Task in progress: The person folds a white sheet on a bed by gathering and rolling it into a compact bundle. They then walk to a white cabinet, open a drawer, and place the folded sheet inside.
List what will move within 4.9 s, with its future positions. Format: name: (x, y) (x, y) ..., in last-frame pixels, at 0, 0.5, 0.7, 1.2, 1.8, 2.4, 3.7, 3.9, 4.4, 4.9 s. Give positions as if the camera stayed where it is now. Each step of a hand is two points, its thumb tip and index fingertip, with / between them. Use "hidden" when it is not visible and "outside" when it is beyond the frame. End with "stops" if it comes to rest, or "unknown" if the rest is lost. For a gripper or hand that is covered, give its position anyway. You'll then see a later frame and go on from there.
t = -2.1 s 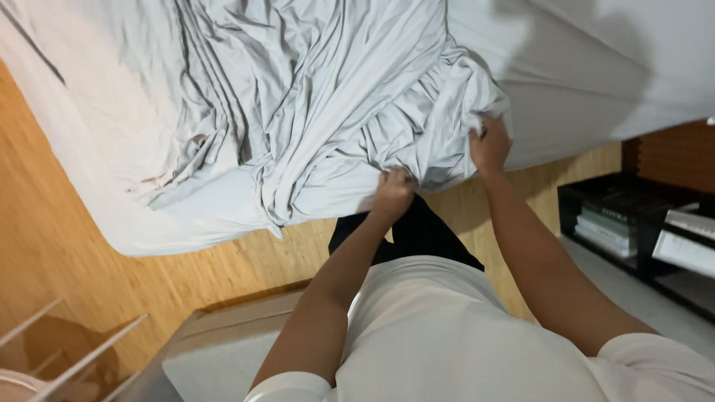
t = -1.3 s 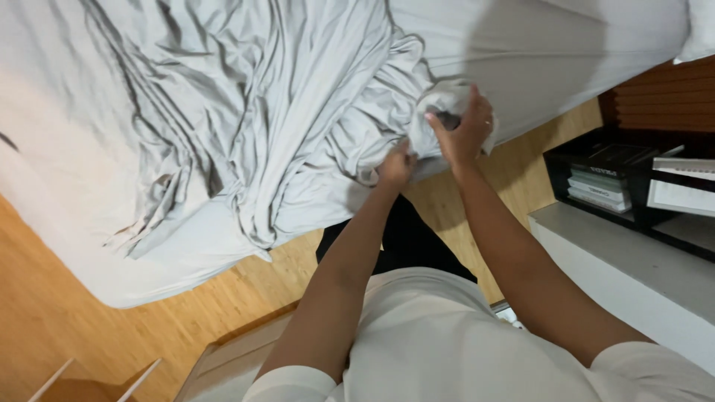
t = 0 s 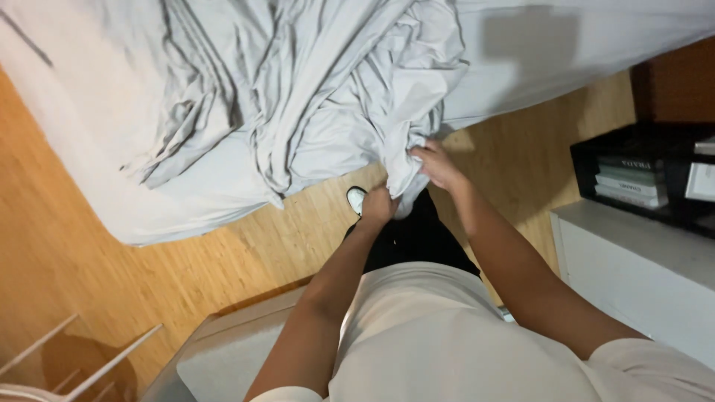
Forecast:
crumpled white sheet: (352, 84) (344, 69) (332, 45) (335, 43) (339, 54) (332, 46) (343, 53) (339, 52) (343, 58) (323, 14)
left hand: (401, 197)/(391, 200) (354, 164)/(351, 149) (361, 117)/(358, 98) (308, 116)/(298, 115) (303, 170)/(294, 171) (339, 121)/(326, 121) (298, 156)/(280, 165) (299, 152)/(291, 172) (299, 150)/(289, 148) (263, 89)/(253, 93)
right hand: (406, 151)/(403, 146) (382, 144)/(400, 97) (367, 126)/(368, 94) (399, 51)/(409, 13) (449, 43)/(449, 34) (373, 120)/(367, 97) (363, 135)/(365, 126) (352, 150)/(354, 129) (373, 140)/(363, 126) (359, 55)/(354, 38)

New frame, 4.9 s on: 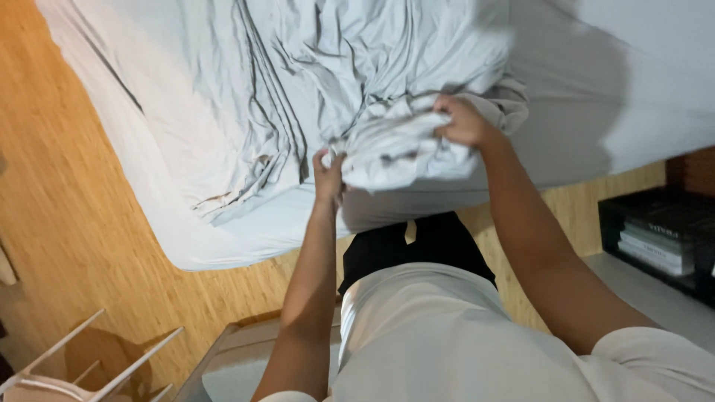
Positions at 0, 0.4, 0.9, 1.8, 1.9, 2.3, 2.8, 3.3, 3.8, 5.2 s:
crumpled white sheet: (408, 95) (395, 46) (389, 11) (395, 1) (395, 4) (391, 26) (407, 80) (410, 63) (408, 62) (407, 76)
left hand: (342, 154)/(328, 153) (389, 90)/(352, 50) (373, 58)/(346, 17) (376, 57)/(363, 22) (391, 86)/(378, 50) (347, 114)/(355, 88) (377, 192)/(371, 159) (407, 97)/(412, 72) (396, 73)/(394, 42) (434, 107)/(465, 72)
right hand: (436, 134)/(433, 117) (432, 28)/(432, 10) (397, 71)/(408, 10) (461, 75)/(484, 44) (444, 101)/(471, 45) (451, 95)/(447, 73) (473, 154)/(467, 141) (471, 128)/(464, 118) (456, 43)/(455, 30) (458, 128)/(450, 90)

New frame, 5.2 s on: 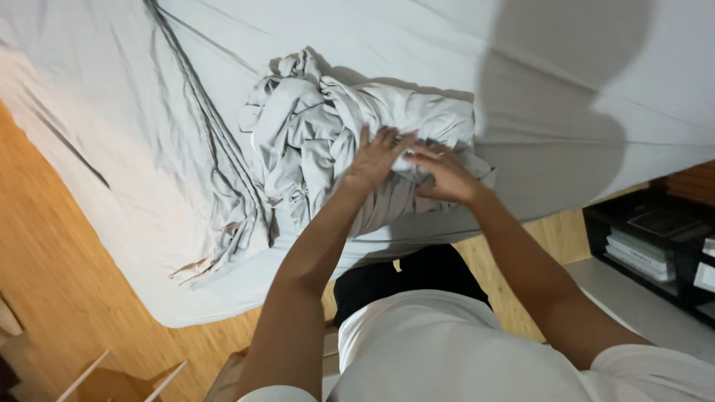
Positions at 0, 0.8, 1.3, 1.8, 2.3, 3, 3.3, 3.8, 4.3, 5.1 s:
crumpled white sheet: (357, 145) (353, 149) (343, 143) (353, 144) (360, 126) (354, 128) (353, 132) (351, 136) (317, 150) (303, 139)
left hand: (389, 170)/(415, 136) (365, 176)/(356, 160) (369, 175)/(368, 156) (358, 99)/(356, 76) (410, 145)/(404, 117) (457, 189)/(439, 136) (434, 187)/(425, 163) (382, 208)/(373, 194) (312, 215)/(301, 206) (327, 207)/(304, 177)
right hand: (412, 193)/(400, 157) (394, 142)/(389, 130) (375, 156)/(373, 141) (428, 161)/(437, 126) (450, 149)/(456, 135) (438, 142)/(444, 130) (438, 88)/(452, 84) (401, 60)/(405, 53) (285, 138)/(278, 108) (313, 184)/(296, 157)

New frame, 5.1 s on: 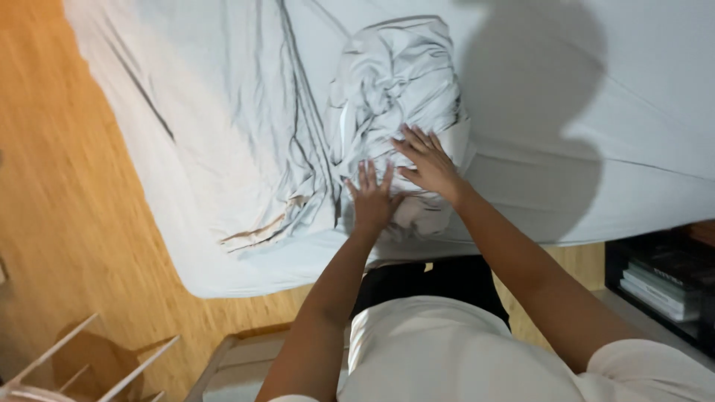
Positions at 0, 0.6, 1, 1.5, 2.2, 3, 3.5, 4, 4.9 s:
crumpled white sheet: (399, 123) (399, 124) (398, 129) (407, 145) (422, 191) (399, 150) (395, 144) (411, 146) (436, 200)
left hand: (406, 196)/(391, 162) (397, 193)/(392, 165) (378, 218)/(388, 194) (392, 225)/(396, 211) (419, 201)/(422, 174) (384, 175)/(356, 159) (374, 165)/(339, 167) (395, 150)/(370, 123) (418, 204)/(394, 173)
right hand: (398, 170)/(389, 140) (404, 224)/(397, 178) (406, 245)/(399, 209) (438, 226)/(422, 207) (447, 252)/(431, 236) (399, 108)/(391, 94) (382, 155)/(391, 105) (402, 164)/(416, 118) (456, 201)/(471, 187)

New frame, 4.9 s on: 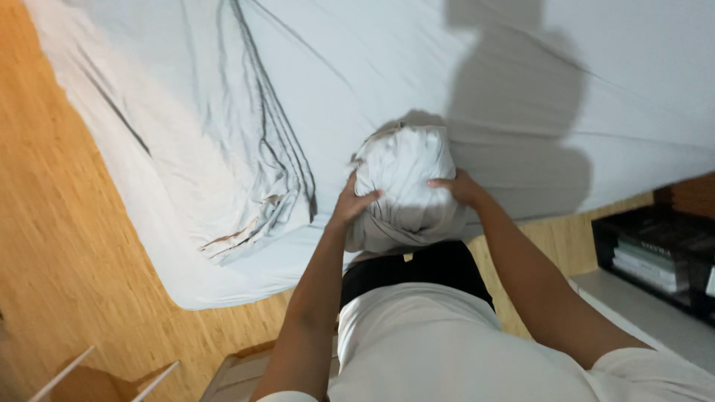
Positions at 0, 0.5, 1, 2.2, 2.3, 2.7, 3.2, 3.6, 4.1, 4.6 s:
crumpled white sheet: (406, 184) (422, 196) (434, 212) outside outside outside outside outside (564, 184) (621, 206)
left hand: (387, 188)/(363, 163) (388, 196)/(366, 172) (401, 203)/(377, 185) (523, 306)/(544, 269) (556, 346)/(606, 308) outside (578, 365)/(582, 341) (549, 243)/(566, 228) (427, 129)/(419, 119) (471, 131)/(487, 109)
right hand: (424, 183)/(441, 170) (397, 173)/(407, 127) (417, 187)/(413, 160) (523, 325)/(542, 294) (534, 344)/(562, 317) outside/(637, 401) (591, 374)/(608, 354) (585, 267)/(600, 245) (543, 169)/(548, 161) (617, 241)/(619, 236)

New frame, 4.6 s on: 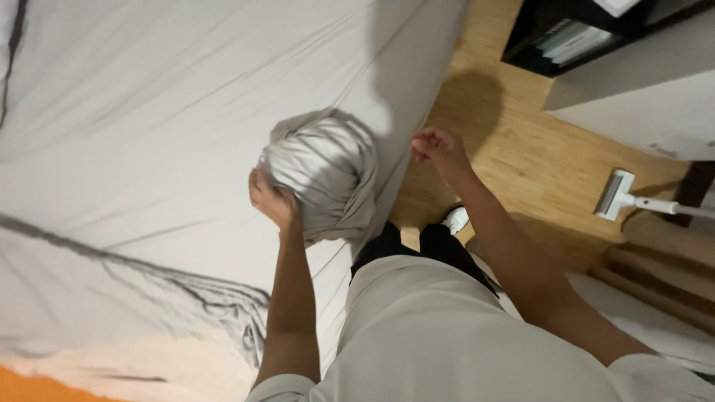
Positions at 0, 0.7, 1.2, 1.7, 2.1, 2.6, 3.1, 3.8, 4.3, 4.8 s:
crumpled white sheet: (321, 175) (327, 177) (385, 151) stops
left hand: (270, 188)/(261, 168) (347, 162)/(323, 150) (711, 155)/outside outside outside outside outside outside outside outside
right hand: (415, 142)/(415, 136) (590, 136)/(587, 124) outside outside outside outside outside outside outside outside

